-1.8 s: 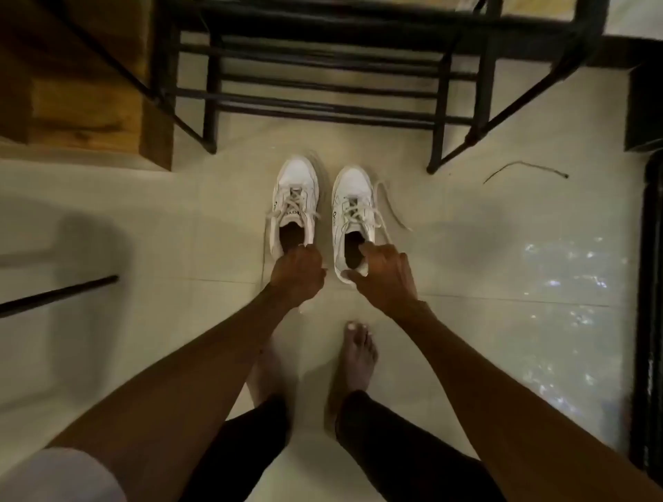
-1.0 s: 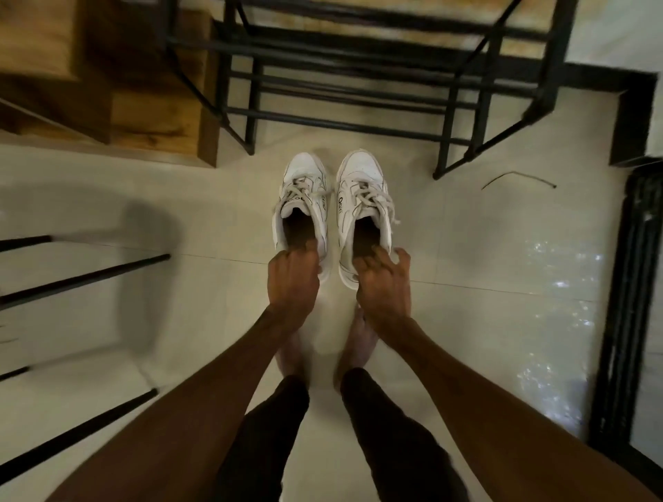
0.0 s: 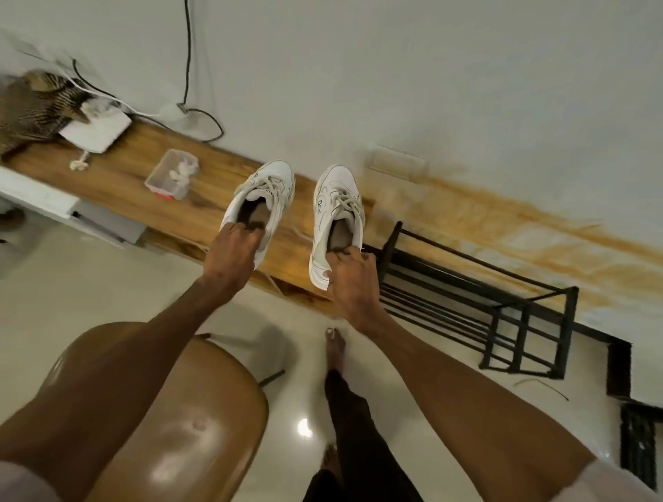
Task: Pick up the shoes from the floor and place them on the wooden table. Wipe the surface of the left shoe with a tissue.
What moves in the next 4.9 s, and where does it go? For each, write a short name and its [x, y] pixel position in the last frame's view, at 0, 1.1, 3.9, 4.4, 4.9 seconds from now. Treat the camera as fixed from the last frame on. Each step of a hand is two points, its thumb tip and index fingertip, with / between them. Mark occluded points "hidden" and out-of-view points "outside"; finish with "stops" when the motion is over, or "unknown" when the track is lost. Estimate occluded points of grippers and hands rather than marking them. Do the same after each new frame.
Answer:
white sneaker: [259, 210] [246, 203] [243, 216] stops
white sneaker: [338, 219] [282, 200] [269, 221] stops
crumpled white tissue: hidden [180, 155] [200, 134] [237, 162] [231, 179]
left hand: [244, 256]/[254, 237] [231, 241]/[238, 232] [210, 155]/[219, 163] [242, 165]/[245, 165] [220, 188]/[221, 196]
right hand: [329, 277]/[330, 261] [259, 236]/[266, 234] [216, 139]/[211, 134] [242, 162]/[246, 158] [242, 180]/[231, 173]

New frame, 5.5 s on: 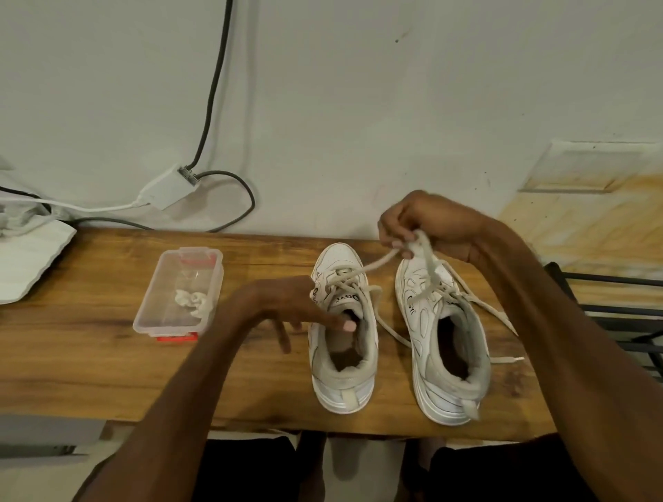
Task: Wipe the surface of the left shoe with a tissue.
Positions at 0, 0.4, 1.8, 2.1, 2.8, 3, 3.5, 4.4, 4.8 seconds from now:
white sneaker: [343, 326] [302, 296] [325, 324] [323, 328] [331, 310] [329, 312] [332, 318] [330, 316] [326, 318]
crumpled white tissue: [421, 248] [387, 218] [336, 252] [322, 252] [357, 233] [343, 249] [336, 232] [348, 234] [318, 254]
left hand: [350, 331]/[331, 311] [339, 279]/[335, 278] [371, 338]/[339, 262] [366, 339]/[340, 266] [363, 343]/[339, 273] [361, 341]/[337, 271] [371, 340]/[339, 265] [359, 333]/[332, 263] [359, 342]/[335, 284]
right hand: [398, 244]/[398, 255] [390, 213]/[384, 205] [349, 240]/[333, 234] [332, 250]/[317, 246] [365, 235]/[355, 226] [340, 249]/[336, 236] [339, 223]/[329, 222] [354, 234]/[345, 228] [328, 254]/[312, 245]

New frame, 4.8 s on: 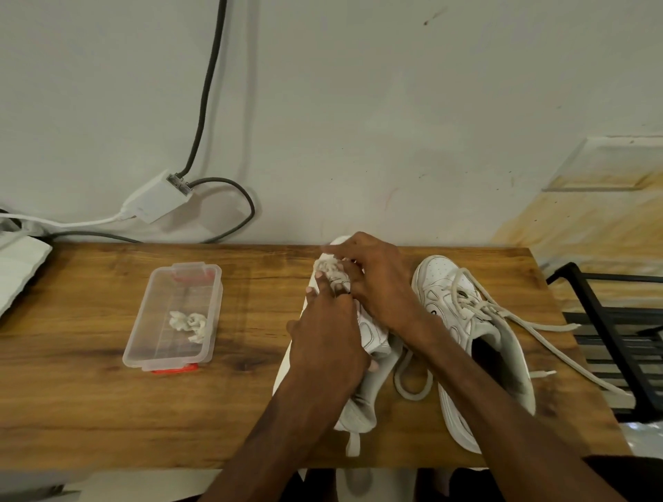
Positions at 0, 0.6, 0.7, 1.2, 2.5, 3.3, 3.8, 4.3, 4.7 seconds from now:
crumpled white tissue: [333, 269] [324, 254] [326, 262] [333, 272] [373, 259] [371, 277] [348, 290] [348, 284] [340, 274]
left hand: [384, 368]/[351, 301] [383, 364]/[347, 283] [383, 362]/[346, 280] [383, 360]/[348, 280] [380, 356]/[341, 275] [370, 352]/[325, 276] [370, 356]/[330, 277] [379, 353]/[331, 275] [373, 368]/[324, 326]
right hand: [343, 269]/[325, 260] [344, 255]/[331, 246] [347, 255]/[330, 250] [342, 259]/[328, 247] [373, 261]/[363, 253] [376, 273]/[366, 269] [360, 305]/[347, 296] [357, 289]/[347, 281] [352, 275]/[342, 270]

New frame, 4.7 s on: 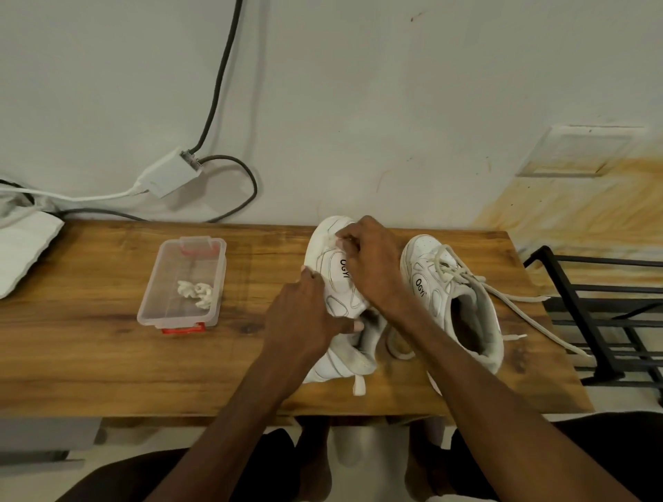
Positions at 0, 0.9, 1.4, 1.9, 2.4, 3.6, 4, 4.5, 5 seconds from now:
white sneaker: [340, 295] [345, 305] [344, 295] [337, 293] [337, 294] [350, 289] [347, 290] [352, 271] [352, 284]
crumpled white tissue: [336, 243] [309, 267] [351, 243] [358, 258] [352, 269] [321, 243] [320, 260] [346, 266] [376, 273]
left hand: [365, 319]/[322, 287] [366, 313]/[328, 279] [363, 310]/[324, 290] [354, 311]/[317, 295] [343, 308]/[320, 287] [363, 356]/[343, 279] [362, 346]/[341, 315] [342, 344]/[329, 309] [343, 343]/[327, 300]
right hand: [347, 244]/[338, 240] [319, 267]/[307, 259] [362, 255]/[350, 242] [364, 276]/[356, 262] [365, 275]/[358, 265] [337, 249]/[322, 248] [333, 260]/[326, 261] [341, 293]/[329, 288] [382, 289]/[380, 263]

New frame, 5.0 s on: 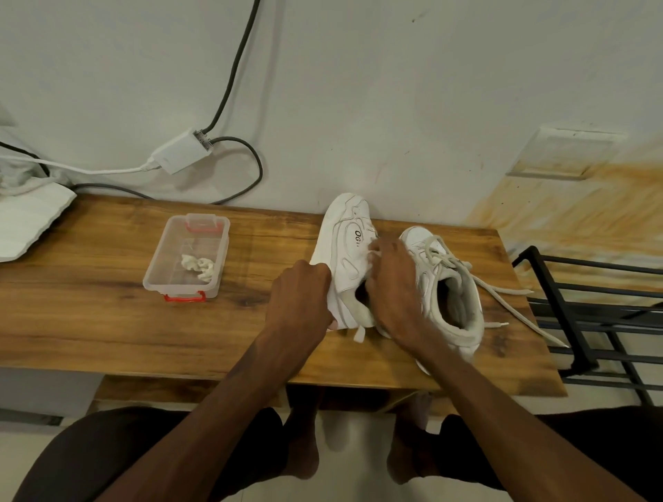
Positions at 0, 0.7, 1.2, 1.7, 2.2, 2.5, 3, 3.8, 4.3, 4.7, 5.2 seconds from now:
white sneaker: [347, 262] [349, 256] [349, 256] [338, 260] [351, 257] [348, 252] [350, 258] [354, 254] [343, 249] [335, 265] [340, 261]
crumpled white tissue: [370, 254] [322, 277] [329, 268] [336, 260] [331, 267] [329, 271] [371, 252] [329, 274] [301, 288] [319, 281] [341, 272]
left hand: [335, 316]/[322, 277] [344, 321]/[304, 243] [314, 302]/[301, 243] [335, 312]/[313, 258] [316, 321]/[316, 259] [321, 320]/[322, 257] [319, 317]/[323, 256] [326, 310]/[319, 267] [317, 314]/[305, 272] [294, 319]/[303, 257] [342, 281]/[322, 279]
right hand: [375, 269]/[374, 245] [340, 287]/[332, 269] [300, 306]/[295, 298] [347, 274]/[335, 250] [316, 348]/[304, 332] [346, 304]/[338, 273] [375, 260]/[373, 245] [310, 310]/[306, 299] [310, 317]/[307, 304] [332, 326]/[320, 309] [319, 339]/[305, 322]

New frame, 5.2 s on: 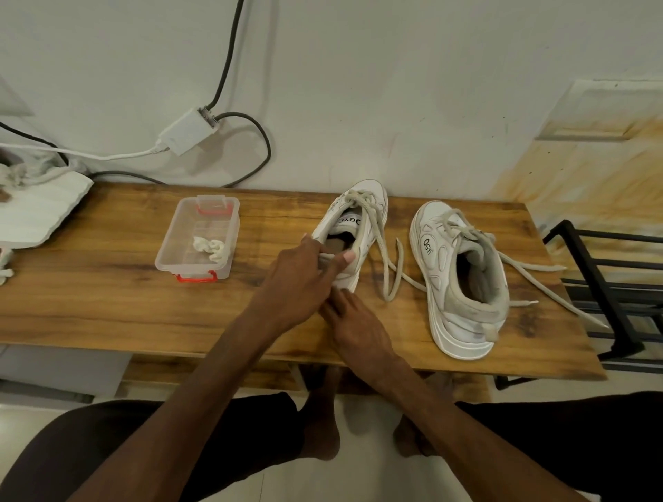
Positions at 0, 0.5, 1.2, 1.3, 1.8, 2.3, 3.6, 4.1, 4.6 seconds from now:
white sneaker: [350, 234] [354, 235] [367, 235] [369, 234] [374, 228] [361, 232] [364, 233] stops
crumpled white tissue: [352, 246] [374, 238] [381, 261] [382, 264] [389, 285] [399, 272] [413, 287] [411, 293] [421, 291]
left hand: [351, 253]/[332, 254] [356, 263]/[346, 252] [396, 244]/[354, 247] [385, 251]/[358, 239] [379, 225]/[360, 232] [337, 217]/[334, 238] [353, 250]/[346, 240] [343, 267]/[349, 254] [350, 268]/[354, 250]
right hand: [330, 316]/[316, 299] [380, 237]/[378, 233] [362, 299]/[364, 277] [376, 288]/[374, 278] [388, 285]/[379, 283] [410, 271]/[405, 272] [429, 292]/[419, 294] [417, 300]/[405, 307] [420, 299]/[422, 301]

